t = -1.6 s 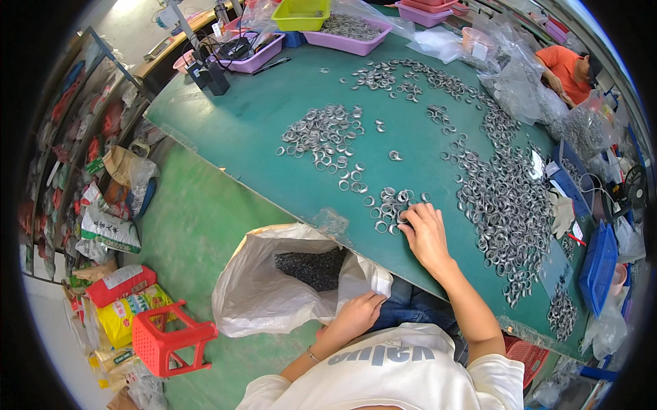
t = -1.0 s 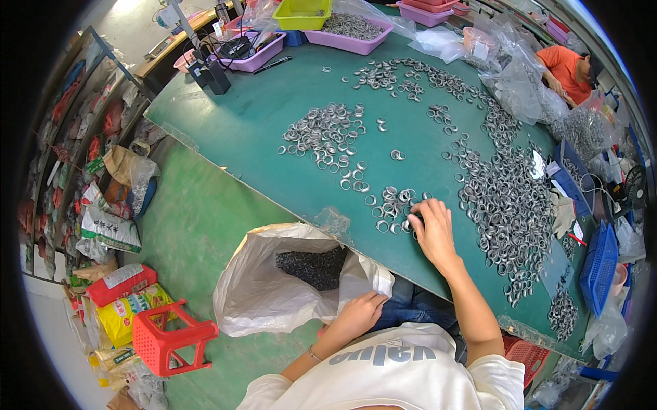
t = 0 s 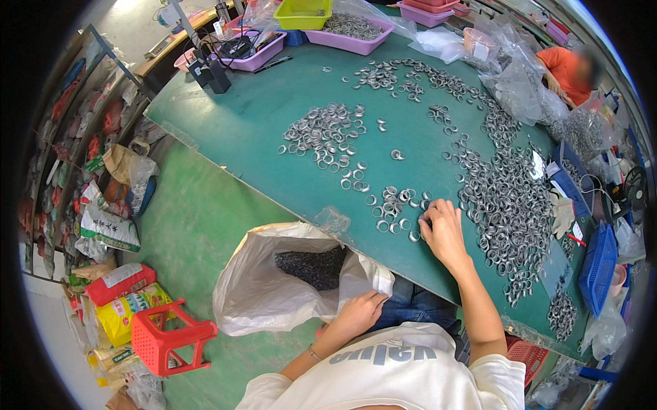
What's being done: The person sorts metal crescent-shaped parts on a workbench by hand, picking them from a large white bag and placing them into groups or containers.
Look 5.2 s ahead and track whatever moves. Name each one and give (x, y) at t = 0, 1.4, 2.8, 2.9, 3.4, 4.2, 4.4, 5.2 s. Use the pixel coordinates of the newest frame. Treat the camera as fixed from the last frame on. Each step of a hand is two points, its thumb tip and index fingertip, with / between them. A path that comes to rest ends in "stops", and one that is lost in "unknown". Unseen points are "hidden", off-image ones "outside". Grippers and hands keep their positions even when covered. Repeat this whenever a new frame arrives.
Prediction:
silver crescent ring: (414, 236) (377, 251) hidden hidden hidden hidden hidden hidden
silver crescent ring: hidden hidden (384, 224) (392, 224) (406, 219) hidden hidden hidden
silver crescent ring: hidden hidden hidden hidden hidden (392, 215) (400, 229) (408, 263)
left hand: (381, 305)/(386, 298) (380, 306)/(386, 298) (381, 308)/(386, 298) (381, 308)/(386, 299) (381, 308)/(386, 299) (381, 309)/(386, 299) (379, 302)/(386, 288) (398, 271)/(403, 255)
right hand: (422, 223)/(426, 219) (379, 256)/(384, 249) (386, 226)/(388, 218) (397, 224)/(399, 218) (405, 223)/(403, 215) (398, 217)/(400, 209) (401, 230)/(400, 225) (408, 266)/(407, 255)

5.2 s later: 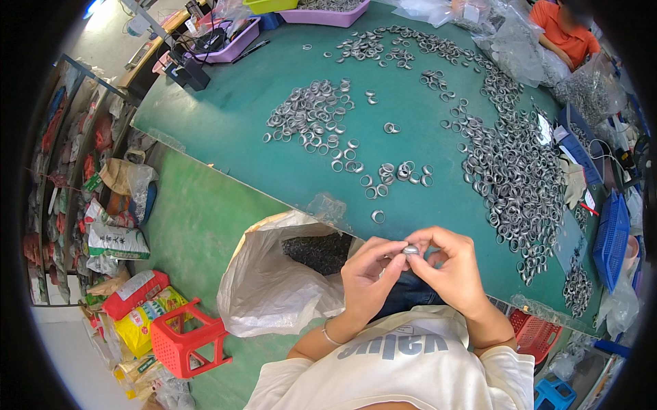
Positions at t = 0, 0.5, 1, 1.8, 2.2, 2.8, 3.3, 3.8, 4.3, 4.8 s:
silver crescent ring: (382, 190) (382, 190) (382, 191) (383, 194) (351, 242) hidden hidden hidden hidden hidden
silver crescent ring: (371, 192) (371, 192) (371, 192) (371, 192) (371, 192) (377, 193) (354, 224) hidden hidden hidden
small bunch of metal rings: hidden hidden hidden hidden (402, 173) (402, 173) (402, 173) (403, 172) (356, 145) (363, 150)
left hand: (401, 259)/(404, 242) (389, 292)/(387, 275) (380, 300)/(394, 284) (387, 300)/(394, 285) (387, 299)/(394, 285) (387, 299)/(394, 287) (386, 299)/(394, 286) (388, 299)/(396, 286) (386, 296)/(395, 284) (385, 292)/(392, 281)
right hand: (411, 254)/(409, 242) (385, 214)/(385, 206) (383, 212)/(380, 200) (387, 197)/(387, 185) (354, 248)/(355, 240) (381, 193)/(382, 185) (356, 225)/(352, 219) (394, 189)/(422, 151) (345, 140)/(368, 105) (379, 149)/(381, 135)

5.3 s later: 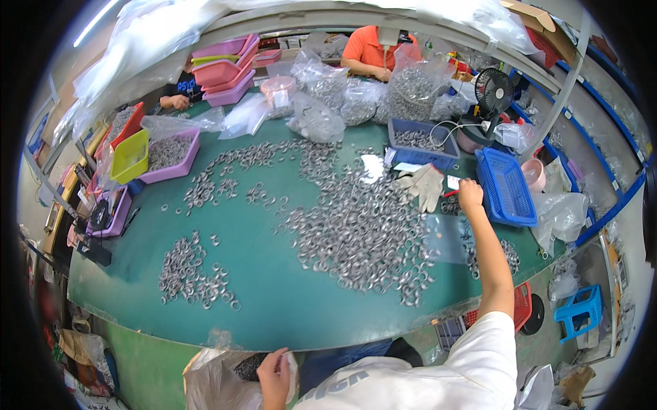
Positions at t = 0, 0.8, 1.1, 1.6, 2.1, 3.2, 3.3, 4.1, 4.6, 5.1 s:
red pencil: (453, 193) (468, 203) (479, 225) (461, 234) (465, 232) (349, 314) stops
small white tally paper: (454, 182) (454, 182) (454, 182) (452, 189) (424, 197) (312, 306) stops
left hand: (285, 356)/(285, 349) (394, 221)/(399, 213) (431, 197)/(436, 190) (445, 188)/(445, 178) (415, 205)/(412, 201) (310, 324)/(300, 305) (308, 323)/(298, 305) (307, 321)/(303, 311) stops
right hand: (463, 190)/(461, 188) (465, 204)/(470, 201) (477, 231)/(474, 220) (447, 241)/(454, 231) (453, 236)/(460, 227) (327, 306)/(319, 306) (327, 305)/(320, 309) (323, 314)/(324, 314) (319, 315)/(327, 318) (316, 316)/(326, 318)

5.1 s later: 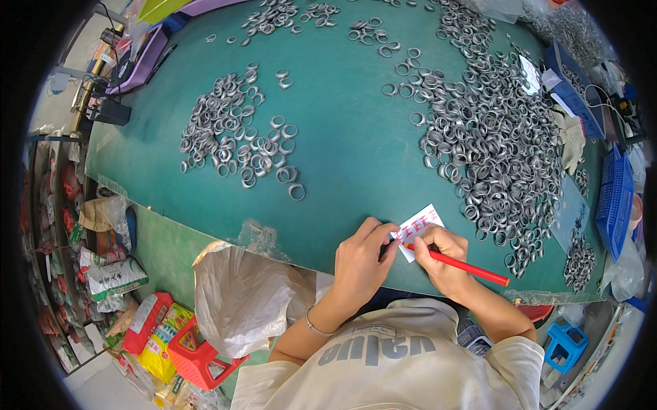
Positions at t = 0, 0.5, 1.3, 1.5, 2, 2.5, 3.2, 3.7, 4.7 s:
red pencil: (457, 264) (457, 264) (456, 262) (459, 262) (462, 259) (469, 256) (482, 261) (466, 297) (541, 253)
small white tally paper: (419, 232) (419, 232) (419, 231) (418, 232) (419, 232) (418, 232) (422, 241) (424, 249) (533, 194)
right hand: (412, 241)/(423, 250) (411, 242)/(424, 250) (413, 241)/(424, 249) (413, 241)/(425, 249) (416, 237)/(425, 246) (425, 232)/(429, 242) (447, 214)/(435, 217) (437, 225)/(439, 210) (526, 195)/(538, 187)

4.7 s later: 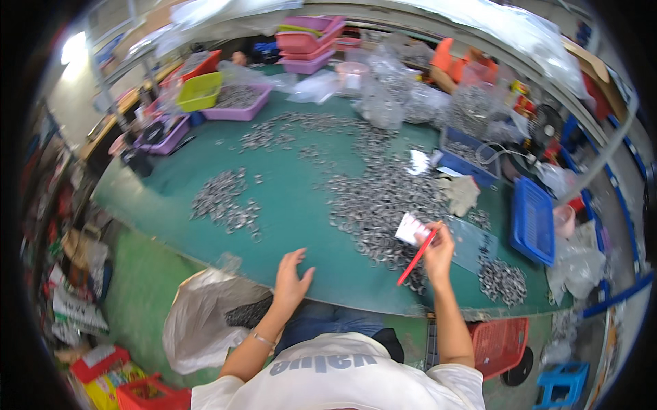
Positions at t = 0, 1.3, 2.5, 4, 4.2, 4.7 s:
red pencil: (418, 256) (496, 202) (490, 206) stops
small white tally paper: (413, 230) hidden (491, 208) stops
pile of metal rings: (220, 196) (220, 196) (233, 196) (268, 228) (276, 232) (276, 230)
left hand: (312, 271)/(305, 250) (310, 275)/(309, 261) (216, 210)/(202, 200) (261, 231)/(252, 212) (265, 245)/(254, 223) (268, 284)/(265, 264)
right hand: (417, 238)/(425, 229) (479, 199)/(482, 199) (264, 212)/(263, 196) (287, 233)/(281, 218) (307, 238)/(296, 223) (316, 233)/(311, 226)

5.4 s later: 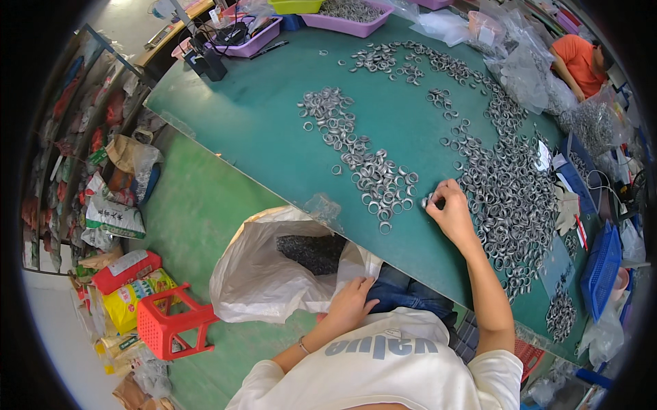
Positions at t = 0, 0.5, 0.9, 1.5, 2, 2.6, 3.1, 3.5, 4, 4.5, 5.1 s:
silver crescent ring: hidden hidden (420, 178) (418, 259) (429, 269) (432, 239) hidden hidden hidden hidden hidden
silver crescent ring: hidden hidden hidden hidden hidden hidden hidden hidden (409, 198) (394, 216) hidden
left hand: (375, 302)/(373, 279) (360, 303)/(372, 288) (363, 293)/(369, 281) (405, 268)/(415, 244) (415, 279)/(422, 258) (403, 272)/(408, 251) (371, 300)/(372, 283) (365, 301)/(365, 297) stops
right hand: (428, 206)/(432, 205) (399, 203)/(395, 192) (418, 188)/(419, 182) (414, 273)/(427, 240) (423, 282)/(433, 258) (426, 243)/(427, 238) (419, 203)/(418, 200) (364, 241)/(361, 230) (410, 200)/(410, 191) (395, 219)/(392, 217) (407, 198)/(408, 196)

